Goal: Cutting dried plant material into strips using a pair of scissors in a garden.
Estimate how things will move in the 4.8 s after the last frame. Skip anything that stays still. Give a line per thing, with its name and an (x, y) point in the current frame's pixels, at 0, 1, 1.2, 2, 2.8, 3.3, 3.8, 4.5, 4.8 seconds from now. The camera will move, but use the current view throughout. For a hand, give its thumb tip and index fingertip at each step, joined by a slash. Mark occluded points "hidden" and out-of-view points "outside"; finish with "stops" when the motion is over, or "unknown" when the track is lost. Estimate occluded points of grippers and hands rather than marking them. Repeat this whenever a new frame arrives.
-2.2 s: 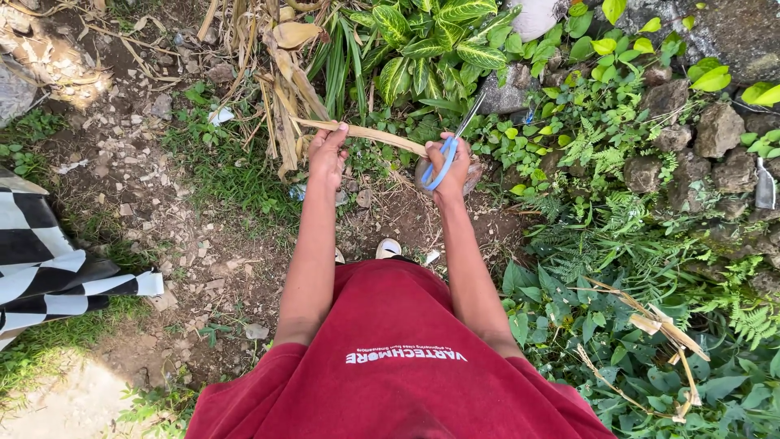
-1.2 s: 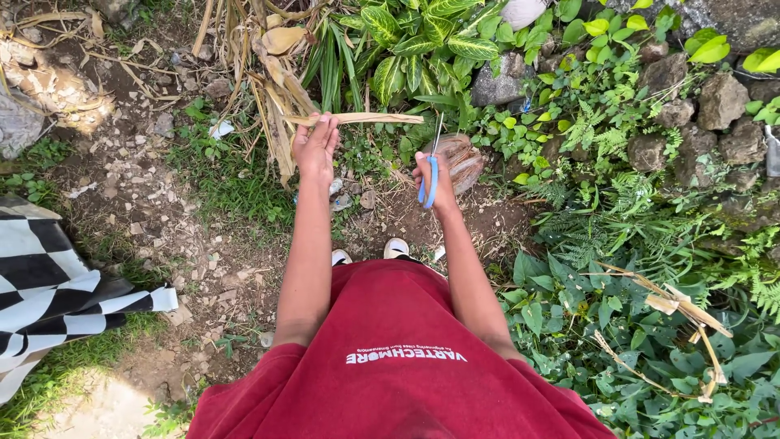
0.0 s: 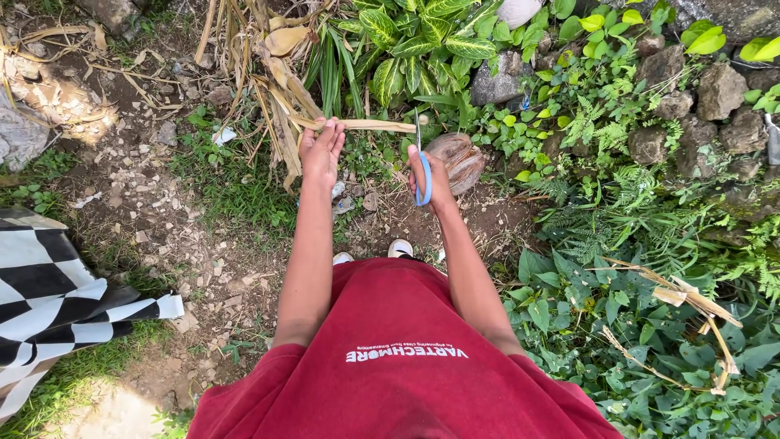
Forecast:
blue-handled scissors: (420, 156) (406, 162) (405, 162) (393, 163) (384, 157) (386, 159) (380, 158) (372, 158) (373, 165)
dried tan leaf strip: (358, 124) (355, 129) (348, 128) (341, 124) (342, 123) (338, 129) (342, 129) (340, 128) (331, 127)
right hand: (411, 150)/(408, 166) (394, 155)/(396, 172) (395, 159)/(395, 173) (382, 158)/(383, 175) (371, 156)/(376, 170) (373, 157)/(378, 173) (366, 157)/(372, 173) (357, 157)/(367, 176) (360, 159)/(365, 177)

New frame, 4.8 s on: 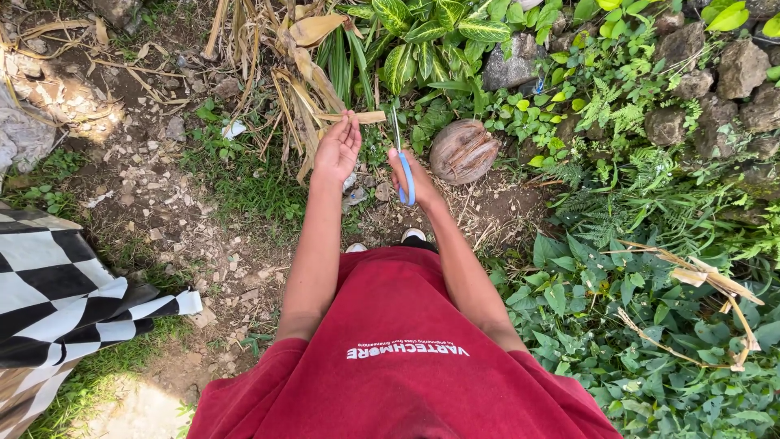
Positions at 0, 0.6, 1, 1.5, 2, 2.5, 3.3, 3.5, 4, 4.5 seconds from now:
blue-handled scissors: (401, 155) (394, 153) (395, 136) (396, 125) (405, 120) (401, 122) (376, 122) (373, 121) (373, 122) (366, 123)
dried tan leaf strip: (353, 117) (353, 117) (364, 107) (358, 97) (358, 95) (355, 97) (349, 97) (351, 97) (346, 101) (344, 100)
left hand: (345, 118)/(346, 112) (349, 118)/(348, 113) (363, 107)/(361, 104) (364, 96)/(359, 99) (348, 95)/(348, 96) (349, 98)/(346, 100) (350, 96)/(350, 101) (344, 98)/(347, 108) (337, 97)/(335, 99) (327, 96)/(335, 101)
right hand: (389, 149)/(391, 167) (381, 152)/(387, 168) (384, 135)/(390, 152) (386, 123)/(392, 141) (391, 121)/(400, 136) (389, 119)/(395, 138) (363, 120)/(371, 141) (361, 120)/(369, 139) (359, 121)/(370, 138) (352, 122)/(360, 141)

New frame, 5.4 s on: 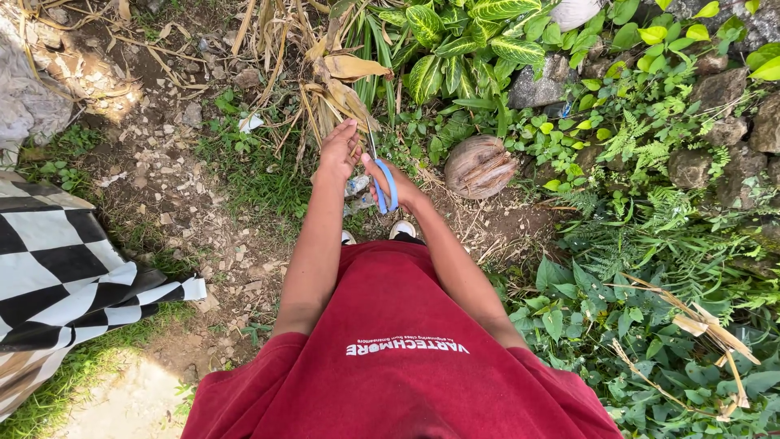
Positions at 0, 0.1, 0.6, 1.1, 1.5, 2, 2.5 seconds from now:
blue-handled scissors: (377, 163) (375, 162) (375, 164) (370, 157) (378, 161) (387, 170) (403, 171)
left hand: (354, 123)/(352, 120) (360, 125)/(357, 121) (359, 126)/(356, 122) (355, 130)/(354, 124) (345, 132)/(344, 128) (357, 126)/(359, 114) (351, 119)/(316, 110)
right hand: (364, 155)/(366, 177) (364, 151)/(365, 176) (364, 155)/(361, 173) (357, 149)/(360, 170) (366, 154)/(367, 169) (372, 167)/(373, 170) (390, 170)/(389, 171)

